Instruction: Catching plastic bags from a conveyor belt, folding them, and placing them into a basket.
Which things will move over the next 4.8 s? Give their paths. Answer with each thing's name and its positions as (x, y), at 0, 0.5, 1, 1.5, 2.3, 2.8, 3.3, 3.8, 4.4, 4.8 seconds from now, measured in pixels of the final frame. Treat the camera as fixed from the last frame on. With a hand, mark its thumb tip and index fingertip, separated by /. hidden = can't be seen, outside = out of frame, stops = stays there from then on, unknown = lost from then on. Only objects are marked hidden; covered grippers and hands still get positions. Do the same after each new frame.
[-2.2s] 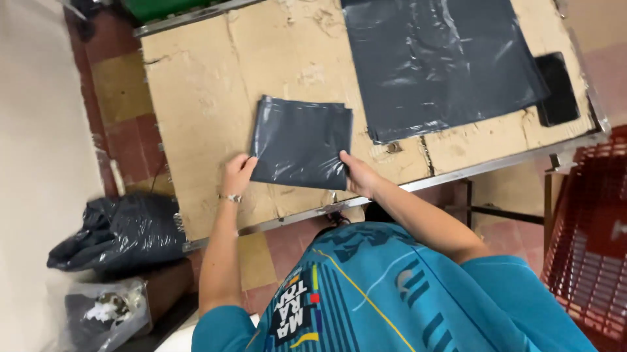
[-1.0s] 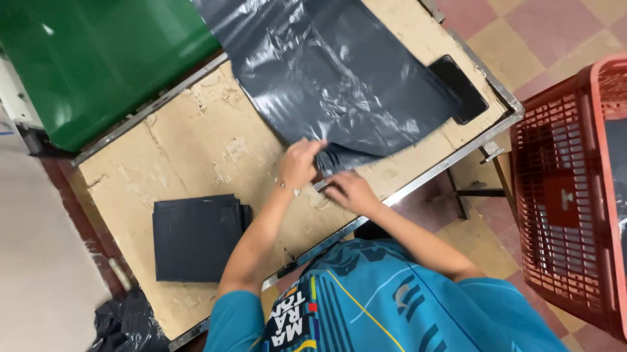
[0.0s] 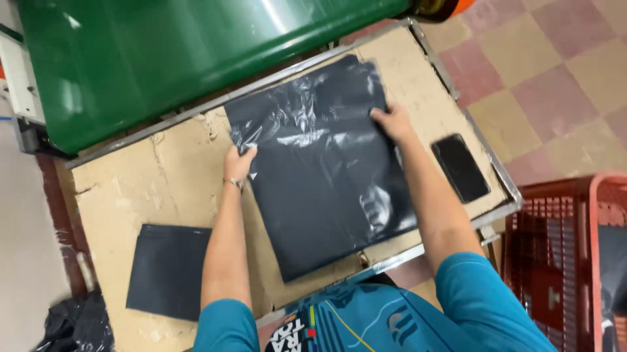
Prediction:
black plastic bag: (321, 168) (315, 161) (317, 156) (329, 175) (344, 203) (343, 203) (372, 205) (374, 227) (181, 275) (187, 274)
left hand: (257, 148)/(248, 150) (245, 136)/(230, 137) (339, 174)/(326, 152) (262, 158)/(300, 155) (340, 200)/(330, 174) (324, 269)/(319, 258) (331, 194)/(320, 198) (349, 222)/(342, 218) (140, 269)/(125, 278) (156, 258)/(142, 253)
right hand: (368, 109)/(373, 108) (356, 93)/(369, 85) (351, 103)/(368, 78) (369, 111)/(375, 106) (313, 188)/(317, 164) (340, 280)/(324, 240) (400, 232)/(388, 232) (386, 240)/(384, 237) (211, 291)/(213, 285) (217, 279)/(225, 267)

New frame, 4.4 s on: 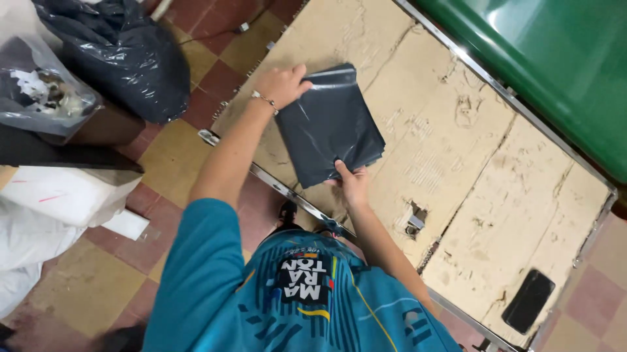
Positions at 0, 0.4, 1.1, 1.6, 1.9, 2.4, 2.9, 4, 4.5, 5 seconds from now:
black plastic bag: hidden hidden (490, 292) outside hidden hidden hidden hidden hidden hidden
black plastic bag: (329, 125) (325, 128) (521, 297) outside outside hidden hidden hidden hidden hidden
black plastic bag: hidden hidden hidden hidden hidden outside outside (374, 97) (382, 93) (386, 88)
black plastic bag: hidden hidden hidden hidden hidden outside (626, 50) (538, 146) stops
left hand: (311, 84)/(296, 75) (324, 92)/(312, 74) (542, 324)/(571, 308) (483, 274)/(495, 265) (419, 164)/(419, 158) (424, 19)/(416, 27) (406, 19)/(394, 33) (394, 28)/(389, 11) (276, 117)/(266, 117) (312, 113)/(306, 89)
right hand: (336, 161)/(336, 158) (343, 158)/(352, 158) (485, 321)/(487, 310) outside outside (524, 131)/(514, 122) (515, 144)/(506, 148) (417, 168)/(419, 167) (399, 183)/(408, 184) (420, 161)/(435, 158)

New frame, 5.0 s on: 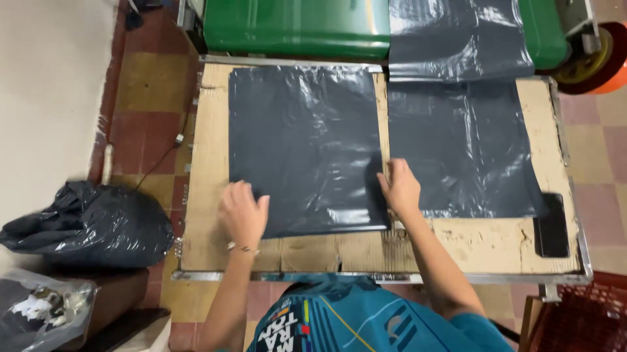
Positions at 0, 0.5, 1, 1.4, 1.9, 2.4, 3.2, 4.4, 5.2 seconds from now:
black plastic bag: (307, 150) (309, 147) (306, 180) (309, 189) (310, 192) (333, 219) (304, 191) (303, 185) (303, 185)
black plastic bag: (462, 98) (462, 98) (462, 98) (462, 98) (462, 98) (462, 98) (462, 98) (530, 173) (418, 168)
left hand: (267, 199)/(249, 187) (323, 171)/(317, 154) (220, 138)/(245, 141) (247, 172)/(225, 156) (260, 238)/(257, 236) (304, 180)/(306, 208) (271, 174)/(258, 169) (470, 243)/(487, 237) (368, 129)/(358, 127)
right hand: (379, 175)/(389, 165) (351, 95)/(362, 63) (367, 195)/(364, 195) (373, 218)/(366, 205) (362, 217)/(358, 208) (339, 264)/(337, 272) (415, 233)/(424, 217) (570, 265)/(564, 249) (479, 140)/(485, 141)

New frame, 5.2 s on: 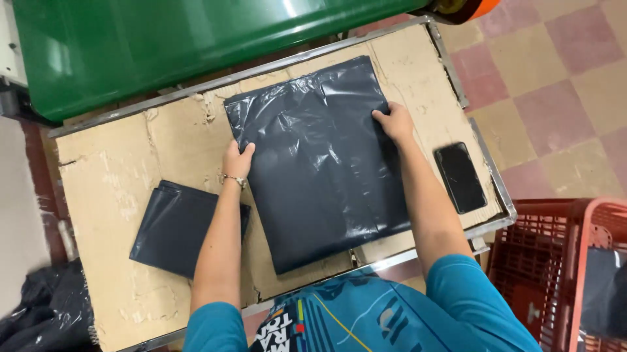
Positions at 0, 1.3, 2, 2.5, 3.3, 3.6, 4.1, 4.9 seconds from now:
black plastic bag: (318, 164) (340, 208) (342, 210) (346, 206) (402, 203) (403, 200) (342, 228) (181, 238)
left hand: (254, 142)/(246, 142) (274, 202)/(288, 193) (329, 191)/(317, 167) (318, 270)/(309, 251) (355, 187)/(342, 188) (362, 183)/(351, 173) (307, 223)/(295, 214) (156, 219)/(145, 217)
right hand: (373, 112)/(381, 109) (409, 193)/(410, 189) (328, 183)/(330, 162) (352, 222)/(356, 189) (413, 230)/(406, 234) (415, 228)/(409, 230) (388, 210)/(391, 200) (234, 230)/(243, 215)

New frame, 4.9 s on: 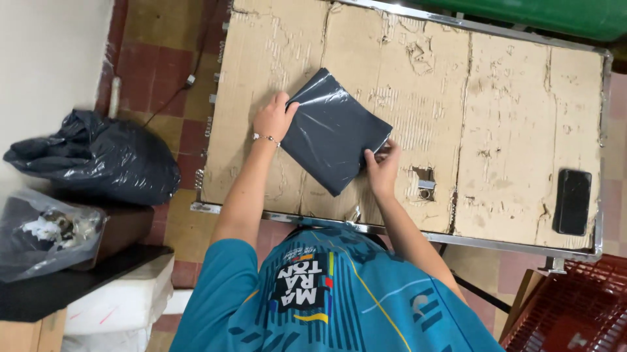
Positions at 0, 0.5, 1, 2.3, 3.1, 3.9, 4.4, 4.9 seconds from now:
black plastic bag: (333, 131) (334, 139) (507, 221) outside (623, 342) hidden hidden hidden
left hand: (299, 107)/(287, 101) (319, 106)/(305, 89) (524, 221)/(539, 208) outside/(615, 324) (617, 336)/(604, 322) (416, 247)/(410, 245) (334, 198)/(325, 199) (344, 105)/(342, 110)
right hand: (364, 151)/(380, 141) (316, 193)/(322, 161) (507, 234)/(513, 217) outside outside (524, 206)/(527, 199) (418, 166)/(431, 154) (453, 107)/(452, 107)

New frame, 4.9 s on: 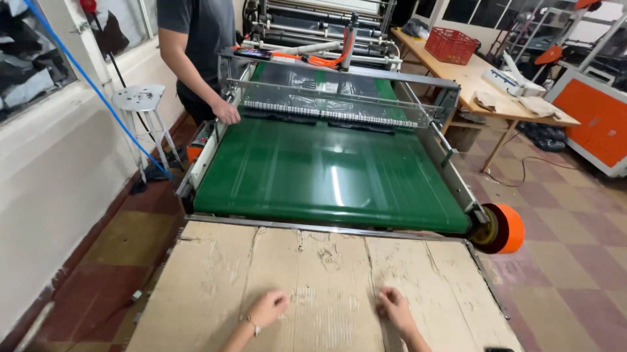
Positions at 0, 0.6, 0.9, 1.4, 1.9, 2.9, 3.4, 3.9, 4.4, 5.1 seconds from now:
black plastic bag: (287, 96) (287, 96) (274, 173) (246, 257) (245, 346) (258, 314) (257, 317) (257, 321) (259, 326) outside
black plastic bag: (353, 101) (353, 101) (380, 183) (385, 253) stops
left hand: (286, 301)/(284, 306) (261, 219)/(265, 224) (241, 232)/(248, 237) outside outside/(157, 339) outside (281, 343)/(272, 318) (231, 296)/(245, 305) (200, 296)/(235, 305) (197, 327)/(180, 322)
right hand: (379, 292)/(380, 292) (375, 223)/(366, 224) (377, 245)/(374, 251) (310, 337)/(327, 307) outside (324, 317)/(335, 310) (298, 259)/(303, 234) (297, 261)/(307, 237) (302, 274)/(303, 270) outside

